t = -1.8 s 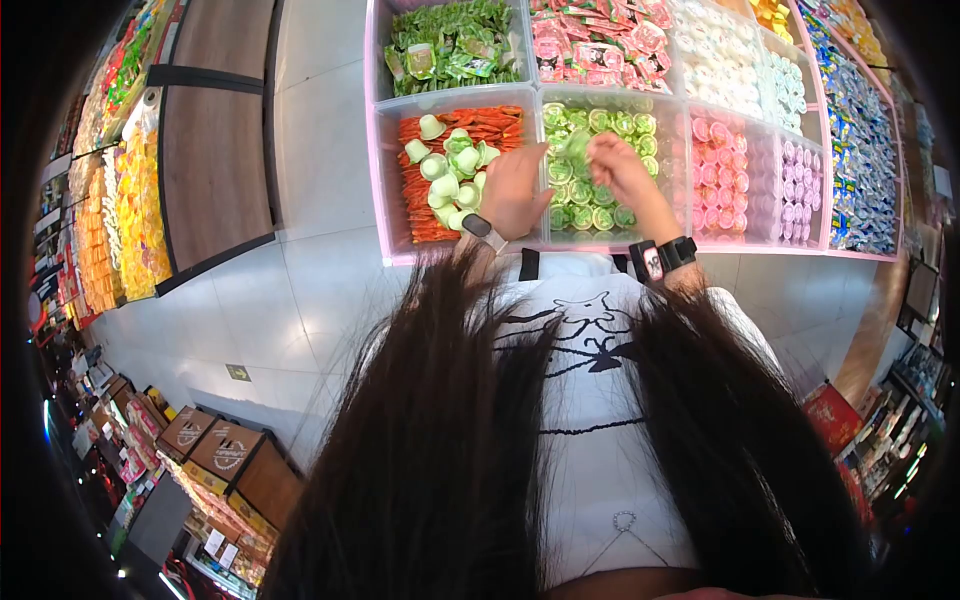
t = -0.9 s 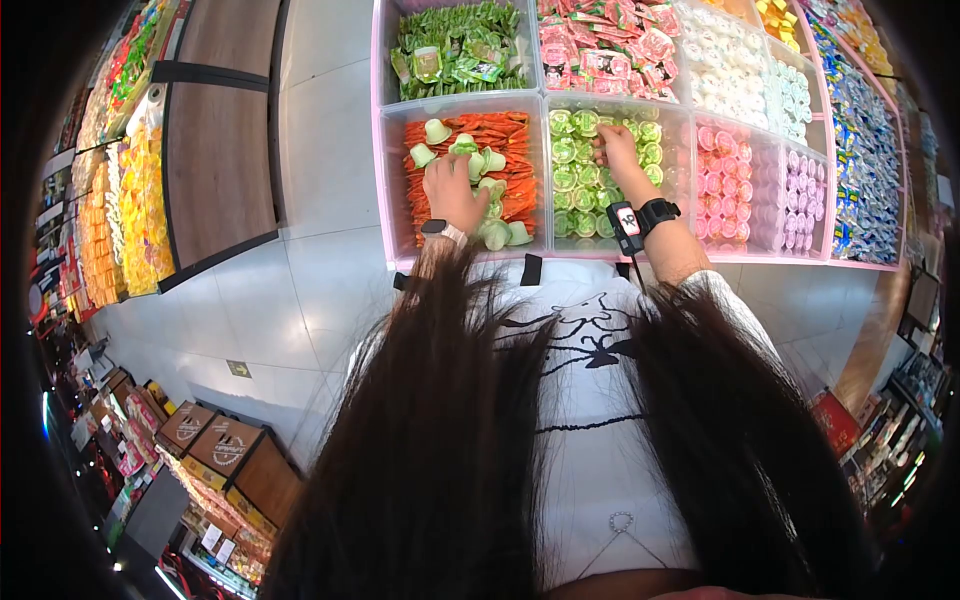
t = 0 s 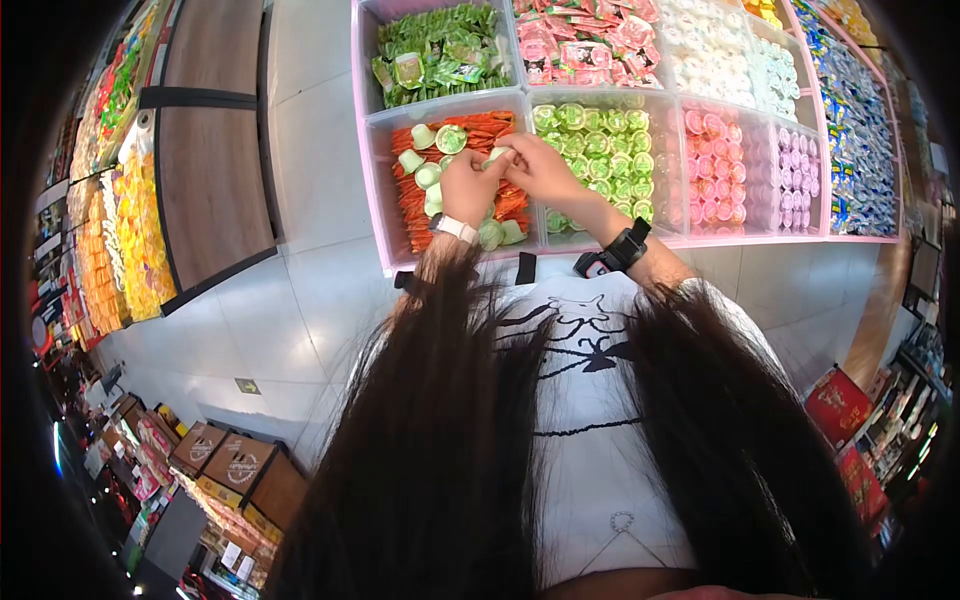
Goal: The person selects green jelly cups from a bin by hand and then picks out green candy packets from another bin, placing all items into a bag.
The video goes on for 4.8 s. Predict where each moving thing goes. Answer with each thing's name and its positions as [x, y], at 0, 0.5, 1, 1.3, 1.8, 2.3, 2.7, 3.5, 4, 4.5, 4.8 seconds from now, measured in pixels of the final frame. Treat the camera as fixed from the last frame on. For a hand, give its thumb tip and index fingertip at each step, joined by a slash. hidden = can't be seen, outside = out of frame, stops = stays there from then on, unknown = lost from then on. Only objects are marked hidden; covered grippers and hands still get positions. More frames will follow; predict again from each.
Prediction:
green jelly cup: [499, 156] [620, 118] stops
green jelly cup: [450, 139] [450, 139] [450, 139] [452, 140] [468, 139] [636, 125] stops
left hand: [506, 158]/[483, 166] [475, 175]/[455, 148] [469, 177]/[447, 147] [467, 155]/[441, 127] [482, 148]/[458, 121] [551, 190]/[546, 146] [552, 196]/[550, 160] [544, 191]/[540, 161] [530, 183]/[522, 155] [433, 153]/[422, 129] [441, 148]/[426, 128]
right hand: [501, 171]/[501, 141] [624, 120]/[623, 114] [602, 121]/[606, 115] [596, 118]/[605, 115] [598, 117]/[612, 109] [630, 127]/[625, 131] [621, 120]/[626, 120] [620, 121]/[629, 124] [615, 119]/[629, 127] [588, 141]/[609, 126] [532, 158]/[544, 135]

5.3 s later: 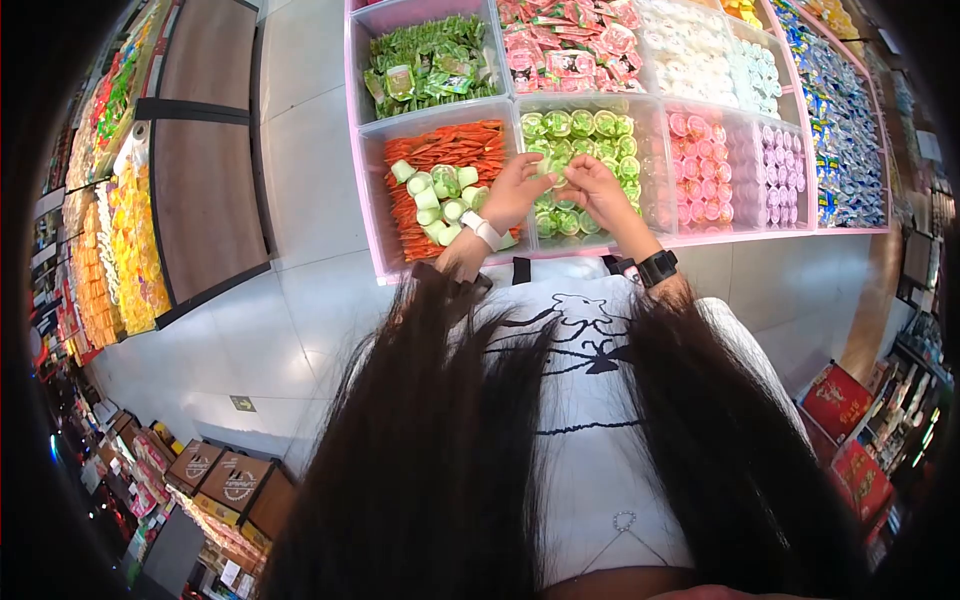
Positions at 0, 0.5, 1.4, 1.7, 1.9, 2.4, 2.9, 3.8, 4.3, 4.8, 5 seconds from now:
green jelly cup: [550, 169] [626, 143] [625, 144] [627, 164] hidden hidden hidden hidden hidden hidden hidden
green jelly cup: [403, 171] [403, 171] [405, 171] [441, 168] [466, 166] [531, 164] [612, 142] [571, 140] stops
green jelly cup: hidden hidden hidden hidden hidden hidden [465, 167] [465, 167] [451, 174] [491, 170] [546, 167]
left hand: [551, 176]/[543, 158] [510, 171]/[507, 164] [419, 178]/[402, 160] [411, 167]/[405, 155] [418, 164]/[412, 149] [512, 164]/[515, 156] [471, 182]/[456, 173] [464, 187]/[452, 177] [456, 189]/[445, 164] [505, 182]/[481, 143] [542, 185]/[526, 138]
right hand: [572, 167]/[571, 165] [631, 129]/[629, 130] [617, 143]/[617, 149] [597, 149]/[597, 154] [581, 157]/[579, 159] [533, 172]/[531, 162] [606, 141]/[607, 150] [569, 144]/[582, 145] [579, 142]/[584, 151] [528, 166]/[523, 162] [551, 160]/[542, 155]

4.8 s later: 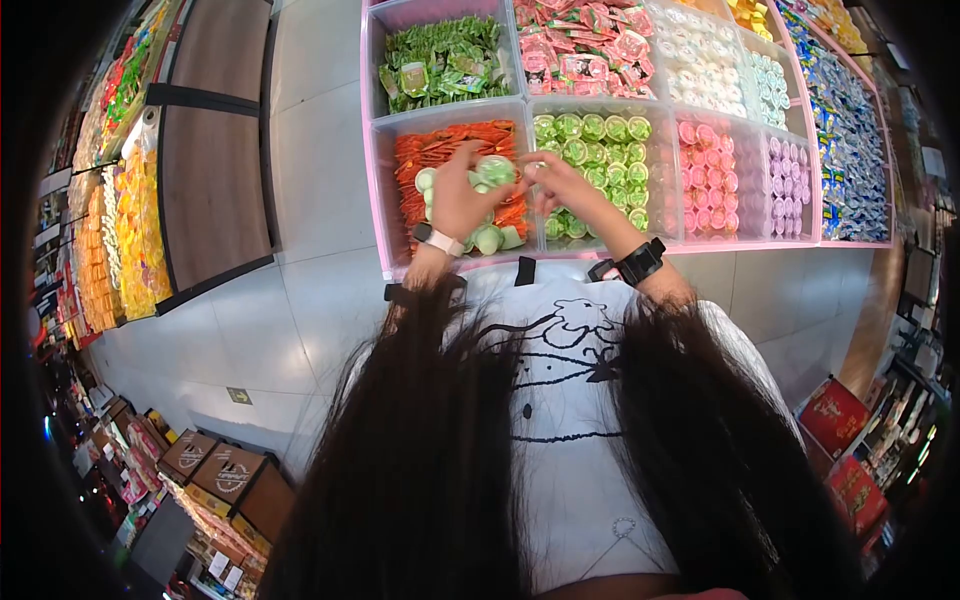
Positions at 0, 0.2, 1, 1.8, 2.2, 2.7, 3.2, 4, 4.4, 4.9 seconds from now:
green jelly cup: [494, 171] [549, 171] [598, 149] stops
green jelly cup: hidden [476, 176] [480, 174] [505, 190] [577, 213] [626, 152] [618, 151] stops
green jelly cup: hidden hidden hidden hidden [455, 173] [455, 173] [455, 173] [474, 178] [486, 182] [537, 191]
left hand: [506, 187]/[483, 147] [543, 192]/[529, 144] [492, 185]/[477, 168] [509, 176]/[501, 163] [576, 203]/[579, 192] [553, 229]/[557, 202] [556, 224]/[559, 202] [464, 192]/[458, 174] [502, 190]/[476, 158] [551, 203]/[537, 165]
right hand: [530, 173]/[525, 169] [553, 167]/[544, 162] [595, 148]/[605, 152] [543, 165]/[542, 166] [584, 189]/[570, 193] [614, 156]/[635, 140] [612, 150]/[632, 143] [610, 163]/[629, 151] [614, 169]/[625, 169] [618, 158]/[617, 161]

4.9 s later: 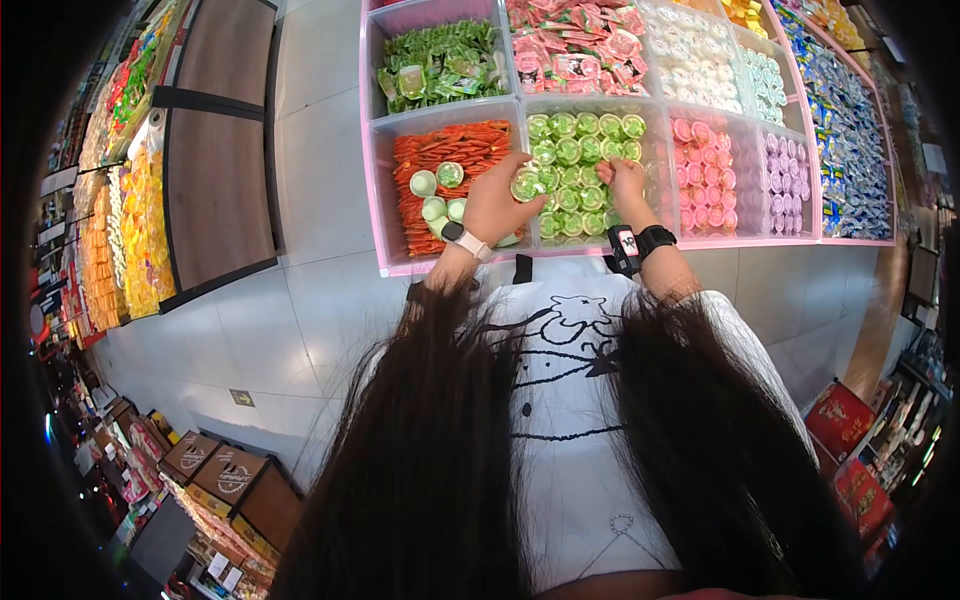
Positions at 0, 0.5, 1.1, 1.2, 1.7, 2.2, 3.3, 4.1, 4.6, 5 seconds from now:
green jelly cup: [528, 184] [572, 184] [636, 152] stops
green jelly cup: [450, 175] [450, 175] [450, 175] [450, 175] [450, 175] [450, 175] [450, 175] [505, 180] [541, 185] [578, 177]
left hand: [542, 197]/[528, 160] [578, 200]/[568, 153] [534, 194]/[522, 161] [525, 193]/[515, 163] [504, 202]/[494, 178] [503, 204]/[494, 182] [500, 205]/[490, 186] [455, 177]/[452, 159] [522, 206]/[508, 161] [478, 209]/[460, 179]
right hand: [613, 156]/[612, 159] [576, 186]/[571, 178] [637, 153]/[633, 156] [637, 150]/[635, 154] [634, 154]/[635, 152] [630, 153]/[632, 156] [634, 150]/[628, 163] [581, 166]/[586, 171] [545, 182]/[543, 178] [577, 175]/[581, 182]

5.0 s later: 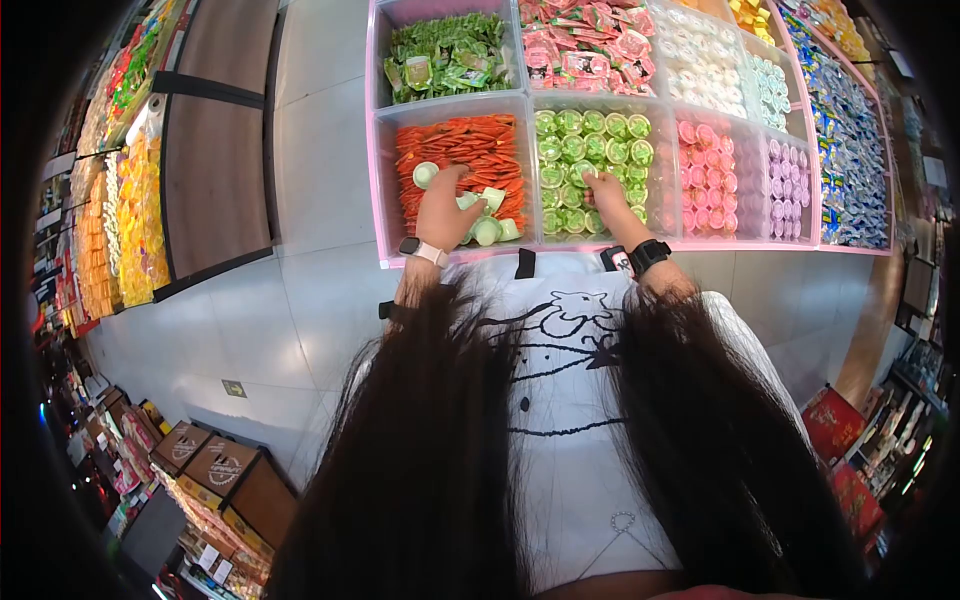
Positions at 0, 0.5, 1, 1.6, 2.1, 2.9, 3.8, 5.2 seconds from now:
green jelly cup: [426, 174] [426, 174] [426, 174] [431, 171] [548, 190] [602, 174] stops
left hand: [483, 203]/[466, 171] [481, 206]/[469, 179] [474, 204]/[463, 178] [433, 177]/[421, 160] [544, 189]/[540, 182] [454, 204]/[439, 185] [446, 203]/[437, 186] [464, 196]/[454, 174]
right hand: [582, 172]/[585, 179] [573, 172]/[581, 169] [580, 173]/[582, 172] [602, 161]/[609, 150] [561, 196]/[560, 188] [606, 179]/[609, 181] [640, 165]/[649, 157] [626, 175]/[630, 175]

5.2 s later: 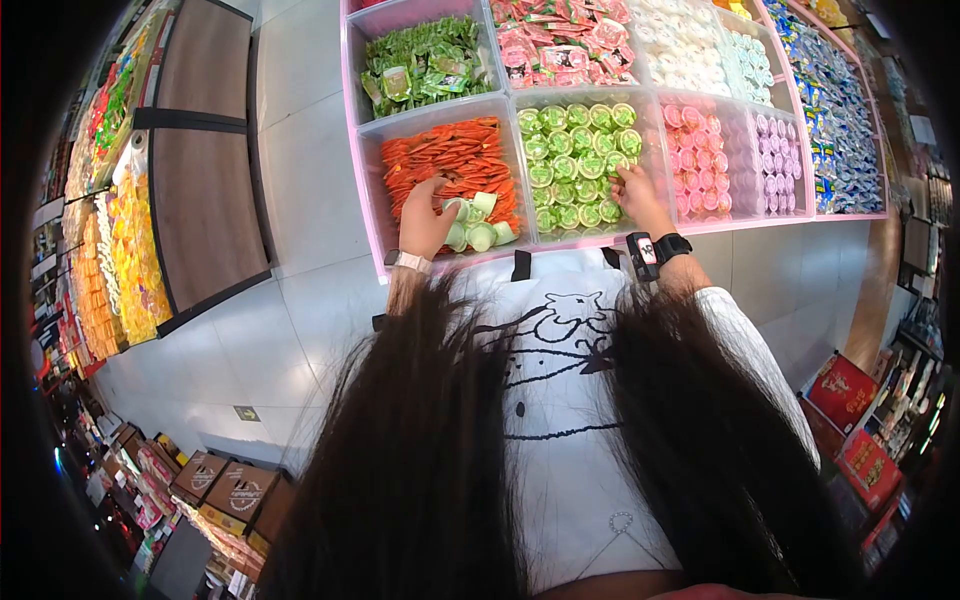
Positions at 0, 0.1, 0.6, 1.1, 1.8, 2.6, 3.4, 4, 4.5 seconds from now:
green jelly cup: hidden hidden hidden [455, 199] [580, 167] [635, 162] stops
left hand: [455, 205]/[442, 183] [454, 207]/[440, 185] [446, 212]/[434, 193] [462, 202]/[450, 192] [529, 177]/[531, 178] [494, 171]/[499, 176] [491, 170]/[495, 179] [491, 171]/[495, 181] [478, 173]/[479, 178]
right hand: [616, 166]/[619, 165] [614, 166]/[618, 165] [615, 164]/[621, 164] [597, 166]/[610, 154] [599, 175]/[595, 173] [636, 169]/[633, 171] stops

